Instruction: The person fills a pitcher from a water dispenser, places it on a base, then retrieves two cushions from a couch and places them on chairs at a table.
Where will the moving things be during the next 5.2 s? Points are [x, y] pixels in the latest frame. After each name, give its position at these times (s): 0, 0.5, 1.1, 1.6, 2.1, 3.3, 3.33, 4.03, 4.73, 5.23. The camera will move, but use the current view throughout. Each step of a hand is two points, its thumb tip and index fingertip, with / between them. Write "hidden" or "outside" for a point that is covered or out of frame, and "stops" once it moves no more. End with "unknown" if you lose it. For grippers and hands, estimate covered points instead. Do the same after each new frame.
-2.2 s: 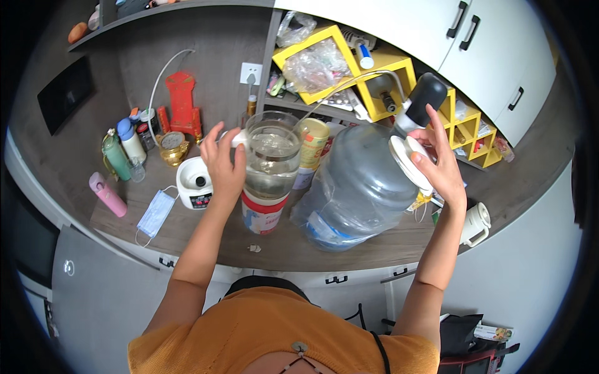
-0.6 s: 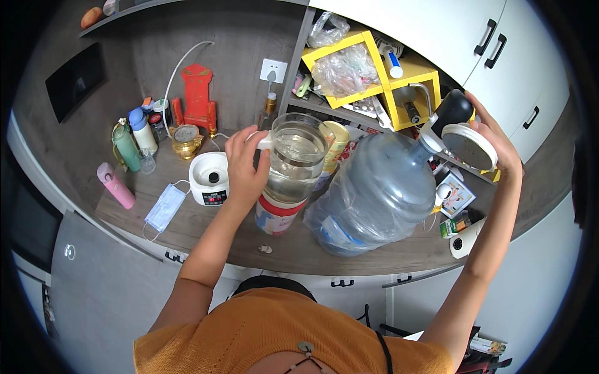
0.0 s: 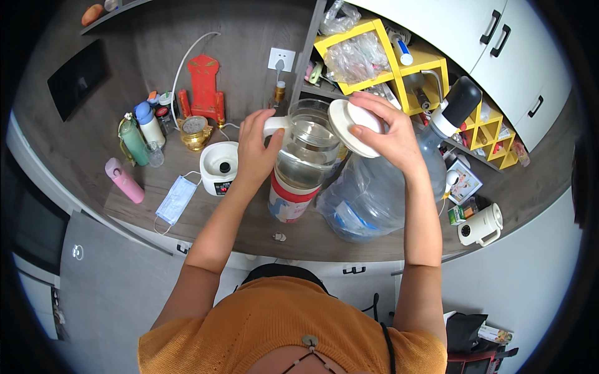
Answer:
glass pitcher with white handle: [307, 148] [307, 153] [308, 151] [307, 149] [304, 151] [307, 151] [308, 151] [314, 152] [222, 134] [223, 144]
white round pitcher lid: [356, 127] [314, 117] [314, 117] [314, 117] [311, 118] [319, 119] [320, 119] [326, 121] [227, 105] [228, 120]
left hand: [280, 133]/[271, 111] [281, 134]/[274, 112] [282, 134]/[276, 116] [282, 134]/[276, 116] [282, 136]/[276, 115] [278, 141]/[269, 124] [278, 141]/[269, 124] [289, 137]/[280, 126] [200, 120]/[201, 110] [203, 134]/[204, 126]
right hand: [356, 132]/[356, 103] [314, 116]/[311, 97] [311, 121]/[309, 100] [314, 123]/[311, 100] [315, 120]/[311, 98] [364, 120]/[346, 114] [364, 120]/[346, 114] [371, 123]/[358, 117] [275, 108]/[267, 103] [263, 120]/[256, 116]

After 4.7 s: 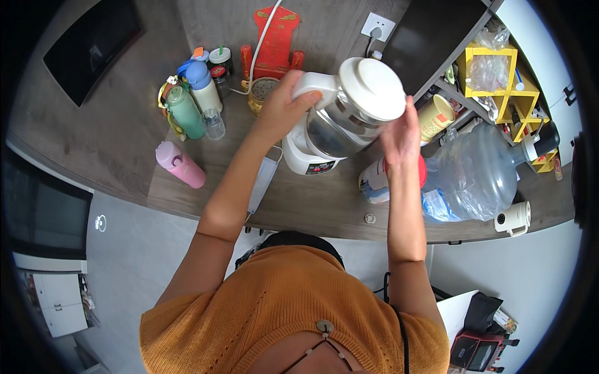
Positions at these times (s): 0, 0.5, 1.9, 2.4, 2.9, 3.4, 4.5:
glass pitcher with white handle: [348, 117] [324, 120] [323, 122] [323, 122] [323, 122] hidden hidden
white round pitcher lid: [373, 88] [339, 94] [331, 103] [331, 103] [331, 103] hidden hidden
left hand: [319, 95]/[314, 80] [298, 105]/[294, 94] [297, 137]/[299, 129] [418, 264]/[421, 263] [442, 290]/[441, 292] [462, 298]/[464, 298] [486, 312]/[489, 312]
right hand: [410, 97]/[395, 85] [373, 97]/[359, 90] [412, 208]/[399, 200] [427, 322]/[424, 315] [411, 345]/[411, 340] [439, 332]/[438, 328] [466, 327]/[464, 326]

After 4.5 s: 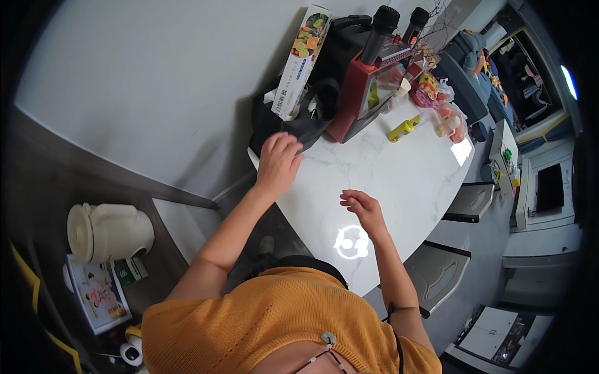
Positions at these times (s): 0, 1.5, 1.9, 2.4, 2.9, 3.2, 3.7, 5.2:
knotted white plastic bag with green print: hidden hidden [308, 114] [303, 101] [309, 97] [319, 79] [361, 136] [396, 242]
left hand: [301, 156]/[300, 148] [303, 125]/[316, 117] [287, 128]/[292, 125] [285, 128]/[287, 127] [285, 127]/[286, 127] [284, 125]/[286, 123] [284, 122]/[293, 122] [383, 252]/[384, 249]
right hand: [349, 199]/[343, 193] [319, 146]/[310, 144] [330, 133]/[325, 124] [303, 112]/[314, 95] [321, 103]/[325, 105] [348, 94]/[346, 95] [410, 175]/[405, 166] [388, 303]/[384, 300]

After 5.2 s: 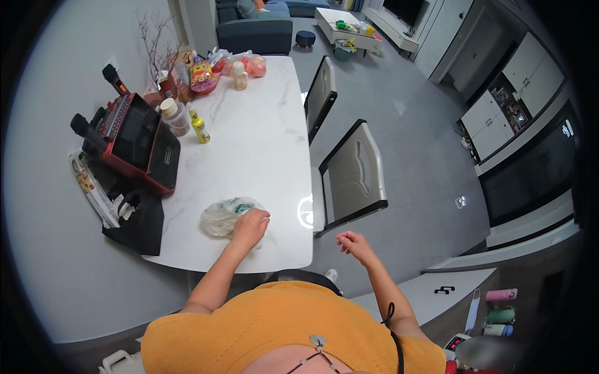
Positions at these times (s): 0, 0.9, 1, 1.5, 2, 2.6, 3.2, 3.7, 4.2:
knotted white plastic bag with green print: [227, 217] [245, 221] stops
left hand: [267, 220]/[267, 217] [418, 206]/[416, 204] [423, 206]/[421, 204] [458, 181]/[456, 180] [486, 181]/[485, 181] [495, 166]/[494, 167] [513, 174]/[513, 174] [518, 187]/[519, 189] [510, 179]/[509, 180]
right hand: [340, 238]/[336, 239] [431, 234]/[428, 235] [439, 233]/[436, 234] [474, 220]/[471, 221] [491, 224]/[490, 224] [508, 197]/[507, 197] [513, 199]/[512, 200] [513, 200]/[512, 201] [497, 170]/[496, 171]

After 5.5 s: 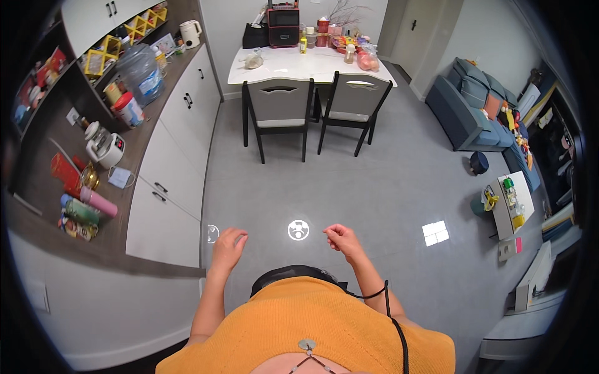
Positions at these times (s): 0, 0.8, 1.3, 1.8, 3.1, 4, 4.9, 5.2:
left hand: [246, 237]/[244, 234] [219, 148]/[218, 146] [218, 116]/[218, 116] [274, 95]/[275, 94] [359, 81]/[359, 81] [379, 89]/[378, 87] [388, 116]/[387, 116] [392, 114]/[386, 111]
right hand: [326, 230]/[324, 233] [272, 136]/[272, 138] [268, 117]/[269, 119] [322, 130]/[321, 132] [395, 98]/[394, 101] [397, 99]/[396, 102] [373, 122]/[371, 124] [374, 122]/[369, 123]

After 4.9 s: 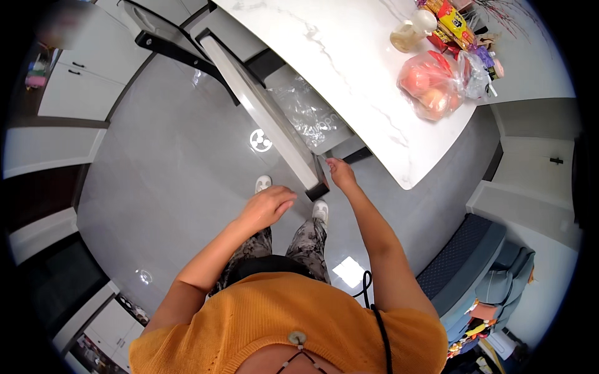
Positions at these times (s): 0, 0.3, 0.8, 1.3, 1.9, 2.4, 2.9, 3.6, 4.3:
clear zip bag: [307, 112] [307, 112] [310, 109] [328, 136] [360, 256] [254, 268] [98, 214] [55, 122] [76, 44]
left hand: [290, 203]/[293, 198] [322, 204]/[323, 187] [309, 211]/[308, 199] [312, 216]/[312, 203] [330, 236]/[308, 206] [194, 253]/[179, 241] [100, 242]/[91, 233] [57, 153]/[52, 138] [73, 59]/[77, 48]
right hand: [331, 163]/[327, 160] [339, 164]/[333, 154] [329, 147]/[326, 143] [341, 170]/[338, 163] [354, 215]/[340, 212] [266, 216]/[264, 202] [101, 180]/[88, 194] [64, 96]/[52, 102] [96, 24]/[90, 22]

